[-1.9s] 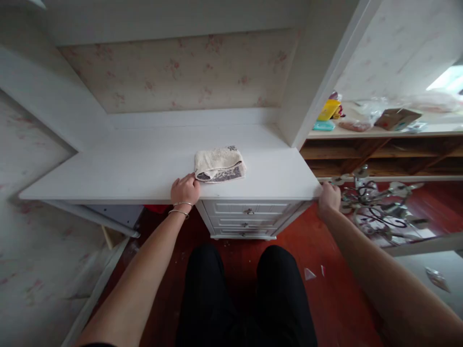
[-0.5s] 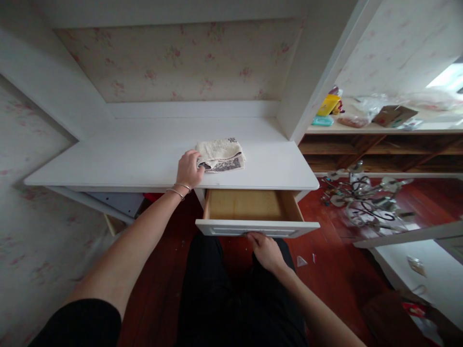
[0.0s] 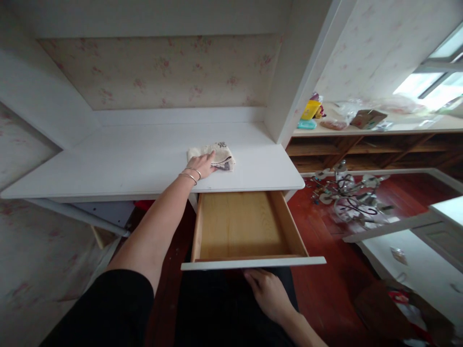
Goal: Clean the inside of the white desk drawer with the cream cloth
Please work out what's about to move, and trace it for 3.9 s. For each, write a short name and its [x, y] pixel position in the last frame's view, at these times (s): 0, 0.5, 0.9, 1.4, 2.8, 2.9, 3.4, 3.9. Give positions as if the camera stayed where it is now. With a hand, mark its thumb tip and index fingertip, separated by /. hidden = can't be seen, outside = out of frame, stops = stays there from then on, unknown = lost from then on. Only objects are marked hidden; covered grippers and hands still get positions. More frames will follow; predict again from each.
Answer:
cream cloth with dark pattern: [213, 157] [229, 191] [223, 218] [227, 220] [267, 251] [268, 261] [236, 259] [226, 234]
white desk drawer with wooden interior: [247, 232] [251, 247] [252, 254] stops
left hand: [216, 168]/[215, 152] [227, 201]/[239, 189] [224, 224]/[230, 213] [238, 241]/[241, 220] [281, 271]/[288, 260] [276, 285]/[289, 273] [241, 281]/[255, 267] [228, 239]/[236, 226]
right hand: [250, 273]/[244, 280] [253, 302]/[247, 314] [254, 313]/[247, 322] [255, 319]/[248, 327] stops

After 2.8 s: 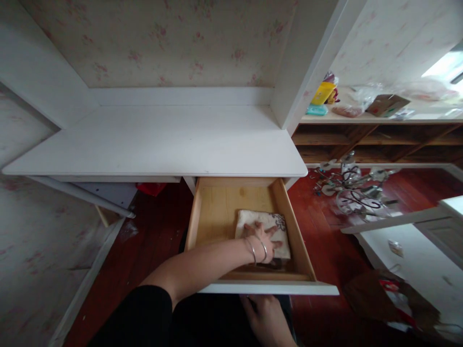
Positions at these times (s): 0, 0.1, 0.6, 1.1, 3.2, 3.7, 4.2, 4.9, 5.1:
cream cloth with dark pattern: [263, 236] [262, 245] [231, 242] [222, 219] [224, 240] [229, 205] [253, 207] [249, 239] [227, 238]
left hand: [274, 255]/[282, 245] [268, 267]/[282, 257] [234, 261]/[248, 250] [224, 223]/[232, 210] [223, 250]/[235, 234] [230, 216]/[241, 203] [255, 215]/[266, 205] [248, 256]/[262, 244] [225, 251]/[240, 238]

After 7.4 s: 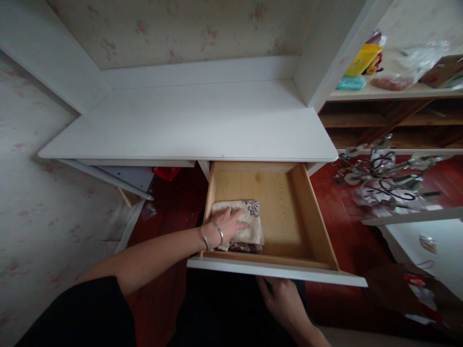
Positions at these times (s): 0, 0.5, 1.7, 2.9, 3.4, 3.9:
cream cloth with dark pattern: [237, 225] [237, 189] [273, 229] [240, 189] [276, 191] [284, 229]
left hand: [234, 238]/[248, 228] [238, 198]/[249, 189] [271, 245]/[287, 238] [241, 198]/[252, 187] [279, 196]/[290, 193] [286, 240]/[298, 239]

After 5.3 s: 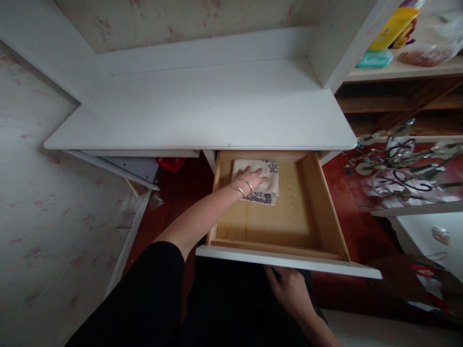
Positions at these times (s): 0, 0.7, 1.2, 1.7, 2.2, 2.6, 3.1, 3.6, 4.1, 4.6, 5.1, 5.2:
cream cloth with dark pattern: [255, 181] [287, 203] [258, 215] [243, 192] [257, 181] [287, 191] [287, 219] [245, 202] [241, 201] [240, 199] [249, 196] [250, 193]
left hand: [254, 184]/[268, 180] [290, 206]/[299, 210] [253, 226]/[267, 222] [236, 201]/[249, 193] [255, 190]/[270, 183] [288, 196]/[298, 196] [281, 231]/[295, 226] [239, 214]/[253, 202] [235, 247]/[239, 251] [236, 230]/[241, 222] [243, 209]/[255, 187] [245, 203]/[258, 185]
right hand: [267, 266]/[263, 270] [268, 265]/[262, 268] [268, 266]/[262, 269] [269, 266]/[263, 268] [269, 265]/[263, 270] [269, 264]/[262, 271] [268, 264]/[262, 269] [269, 270]/[262, 266] [244, 225]/[238, 218] [248, 226]/[244, 225] [372, 261]/[372, 254] [372, 262]/[376, 254]

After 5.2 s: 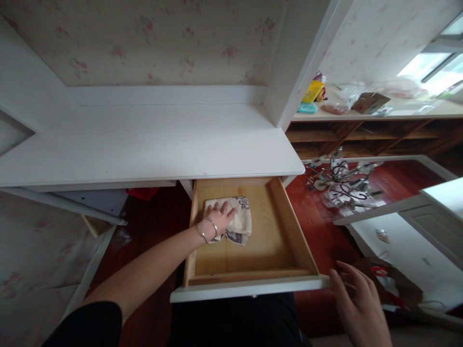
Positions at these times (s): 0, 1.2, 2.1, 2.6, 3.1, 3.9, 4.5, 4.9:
cream cloth with dark pattern: [229, 220] [283, 200] [275, 198] [270, 197] [282, 239] [199, 244] [208, 206] [212, 216]
left hand: [225, 230]/[236, 210] [301, 207]/[279, 184] unknown
right hand: [333, 274]/[336, 265] [316, 273]/[307, 267] [315, 277]/[306, 271] [315, 278]/[306, 272] [314, 277]/[306, 272] [315, 281]/[308, 275] stops

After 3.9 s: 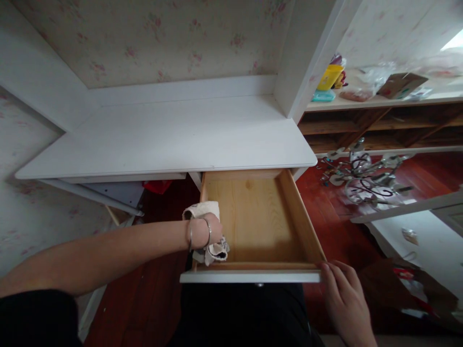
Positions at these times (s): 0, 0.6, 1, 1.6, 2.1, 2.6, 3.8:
cream cloth with dark pattern: [206, 231] [216, 197] [219, 206] [245, 183] [284, 190] hidden [217, 197]
left hand: [223, 239]/[211, 238] [217, 200]/[223, 200] [224, 208]/[224, 206] [256, 182]/[253, 176] [289, 203]/[293, 193] unknown

